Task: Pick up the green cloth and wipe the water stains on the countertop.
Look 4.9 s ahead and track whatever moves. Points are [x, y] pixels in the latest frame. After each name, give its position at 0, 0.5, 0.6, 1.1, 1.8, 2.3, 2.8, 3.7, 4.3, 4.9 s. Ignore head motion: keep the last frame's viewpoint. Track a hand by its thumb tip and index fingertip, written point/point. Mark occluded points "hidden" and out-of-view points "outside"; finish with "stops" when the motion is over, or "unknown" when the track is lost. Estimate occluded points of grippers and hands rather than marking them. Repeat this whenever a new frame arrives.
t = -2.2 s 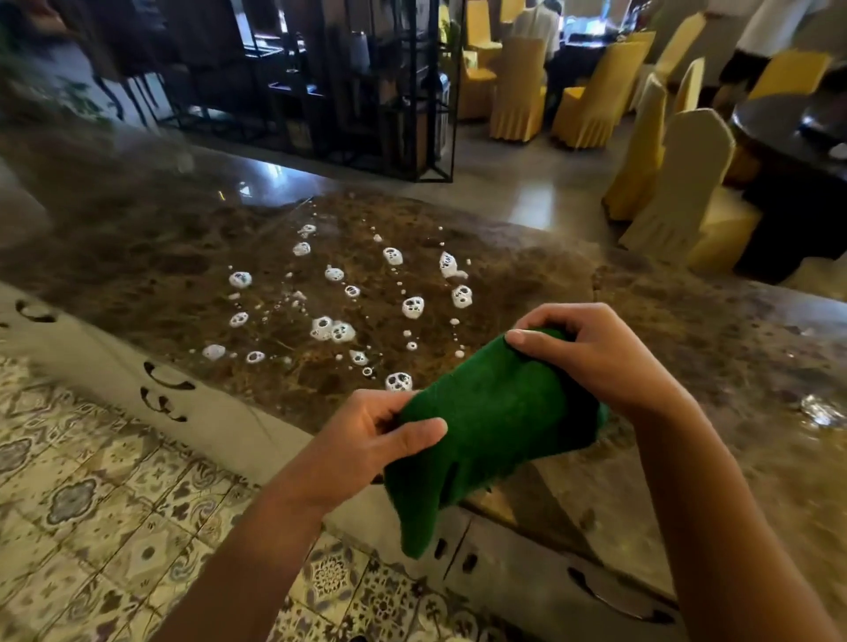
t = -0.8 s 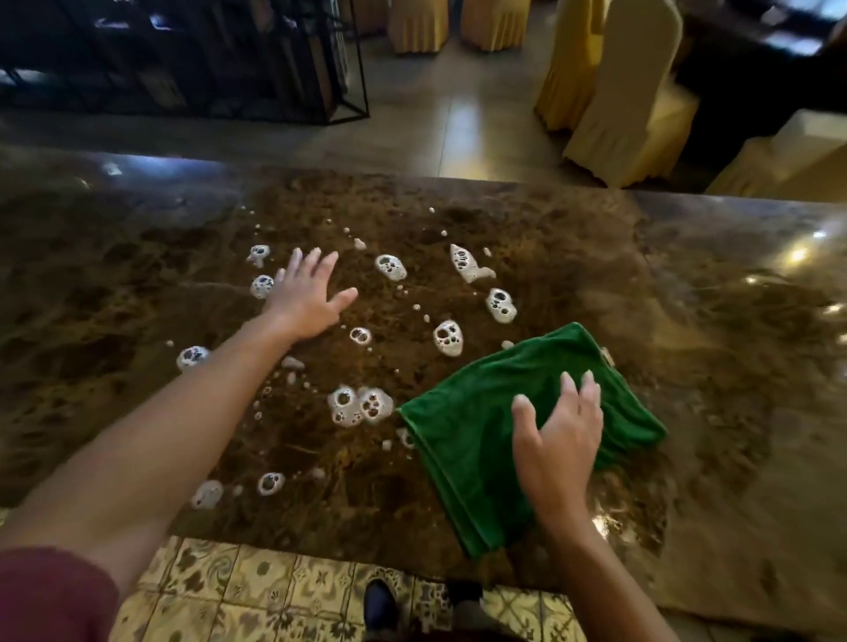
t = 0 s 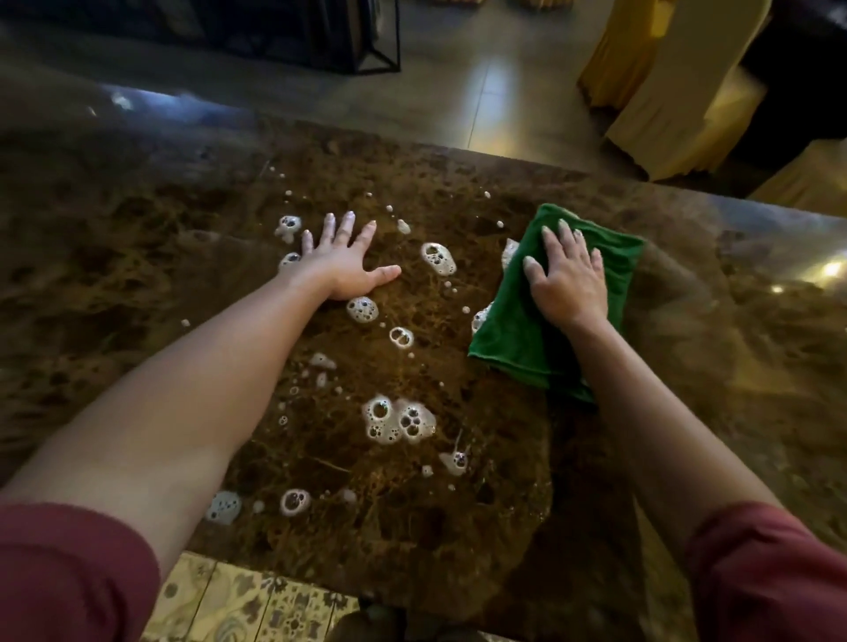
green cloth: [556, 299] [515, 449] [520, 400] [471, 345] [502, 295] [512, 379] [457, 347] [503, 365] [399, 433] [462, 338]
right hand: [529, 259]/[549, 231] [481, 404]/[508, 344] [495, 346]/[527, 303] [426, 323]/[436, 281] [450, 277]/[469, 242] [460, 351]/[482, 306] [404, 322]/[436, 285] [470, 313]/[521, 301] [354, 401]/[392, 355] [412, 333]/[423, 295]

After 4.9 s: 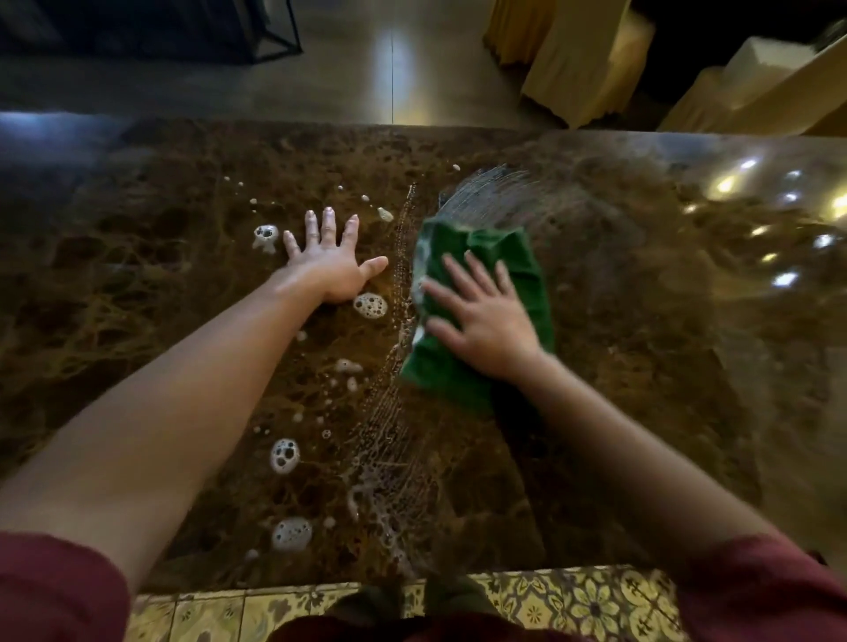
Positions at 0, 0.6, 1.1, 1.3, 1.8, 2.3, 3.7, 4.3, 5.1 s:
green cloth: [476, 312] [523, 238] [524, 374] [520, 299] [360, 261] [402, 376] [374, 281] [407, 394] [333, 385]
left hand: [385, 259]/[352, 216] [384, 260]/[353, 216] [365, 239]/[328, 194] [228, 257]/[182, 229] [210, 283]/[168, 251] [202, 285]/[169, 250] [183, 283]/[155, 250] [181, 294]/[156, 257] [175, 342]/[157, 301]
right hand: [430, 318]/[426, 279] [477, 222]/[486, 198] [479, 367]/[475, 318] [480, 266]/[501, 220] [315, 252]/[293, 232] [381, 328]/[358, 310] [334, 246]/[338, 213] [366, 356]/[364, 315] [289, 358]/[310, 308]

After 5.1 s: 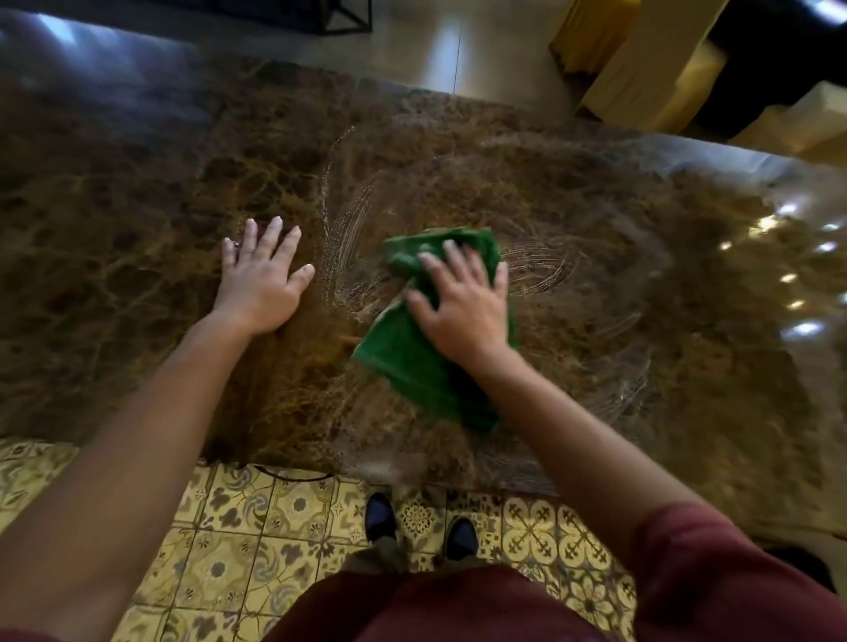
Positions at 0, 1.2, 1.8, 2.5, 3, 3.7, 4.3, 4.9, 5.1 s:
green cloth: [442, 326] [586, 363] [749, 423] [841, 460] [766, 416] [807, 377] [681, 410] [567, 284] [482, 299]
left hand: [307, 264]/[291, 226] [555, 353]/[528, 298] [693, 383]/[702, 378] outside [733, 287]/[751, 292] [656, 282]/[650, 260] [320, 291]/[313, 283] [284, 282]/[257, 259] [284, 282]/[256, 258]
right hand: [412, 293]/[428, 254] [627, 289]/[617, 287] [823, 400]/[766, 343] [816, 520]/[782, 405] [812, 461]/[770, 450] [796, 408]/[789, 370] [643, 386]/[662, 343] [532, 261]/[548, 233] [436, 281]/[444, 241]

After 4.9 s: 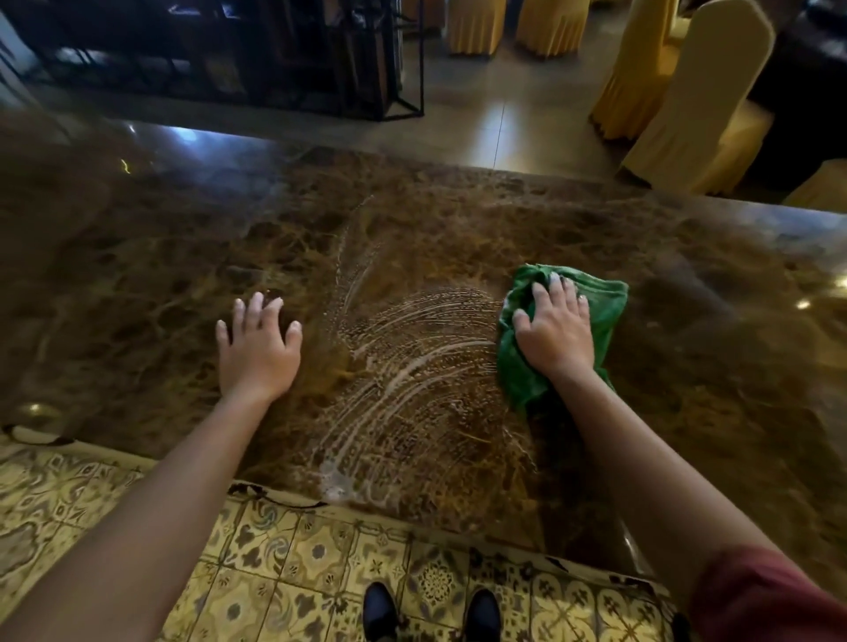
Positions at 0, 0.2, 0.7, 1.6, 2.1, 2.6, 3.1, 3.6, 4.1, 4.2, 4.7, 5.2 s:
green cloth: [556, 331] [469, 343] [515, 423] [377, 225] [384, 394] [459, 366] [314, 274] [270, 380] [366, 369] [347, 351] [232, 356] [374, 448]
left hand: [293, 322]/[276, 302] [293, 322]/[275, 301] [293, 313]/[277, 294] [260, 288]/[268, 281] [258, 294]/[266, 285] [243, 320]/[223, 302] [215, 388]/[168, 365] [144, 363]/[96, 352] [137, 336]/[126, 330] [133, 344]/[119, 339] [97, 381]/[70, 360] [245, 334]/[243, 308]
right hand: [518, 308]/[539, 283] [424, 324]/[437, 289] [484, 395]/[508, 358] [358, 224]/[344, 209] [362, 407]/[334, 398] [423, 347]/[417, 317] [281, 268]/[274, 245] [242, 394]/[214, 388] [327, 358]/[317, 330] [307, 339]/[303, 309] [200, 365]/[181, 356] [346, 452]/[336, 415]

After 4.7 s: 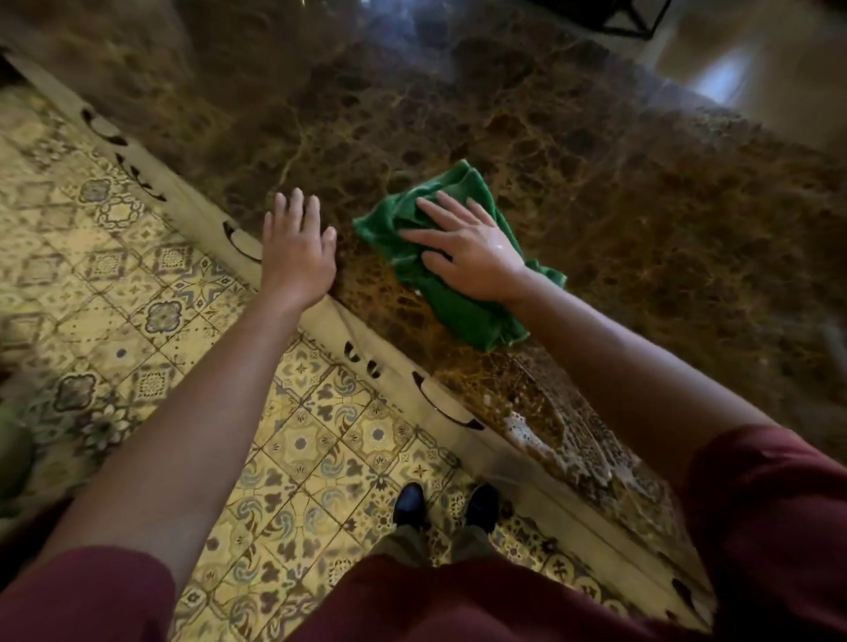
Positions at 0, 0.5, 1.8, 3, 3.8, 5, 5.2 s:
green cloth: [453, 254] [576, 415] [730, 534] [697, 488] [436, 423] [495, 464] [619, 482]
left hand: [328, 226]/[308, 195] [472, 238]/[473, 208] [575, 289]/[575, 253] [520, 253]/[513, 218] [503, 252]/[505, 215] [529, 262]/[530, 229] [531, 263]/[528, 229]
right hand: [426, 252]/[404, 233] [548, 404]/[541, 362] [685, 523]/[695, 498] [679, 492]/[738, 464] [439, 442]/[428, 397] [493, 483]/[490, 435] [613, 493]/[628, 448]

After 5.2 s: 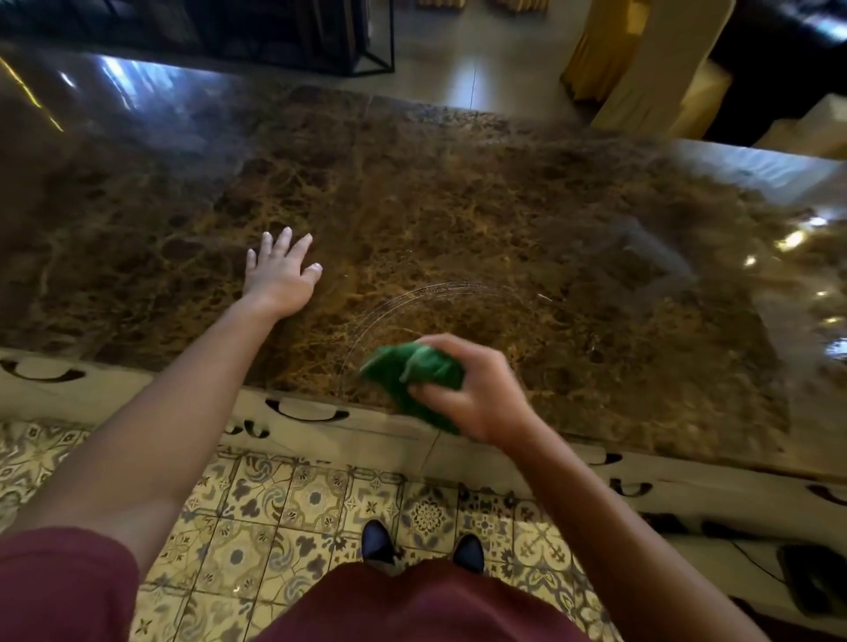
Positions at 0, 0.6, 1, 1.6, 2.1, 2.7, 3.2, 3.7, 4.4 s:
green cloth: [416, 379] [514, 265] [352, 346] [485, 246] [500, 230] [368, 277] [467, 280] [539, 199] [511, 206]
right hand: [415, 388]/[410, 351] [495, 296]/[505, 259] [366, 383]/[342, 355] [493, 263]/[496, 229] [491, 232]/[518, 211] [374, 304]/[375, 270] [465, 279]/[471, 253] [534, 195]/[561, 193] [505, 224]/[534, 199]

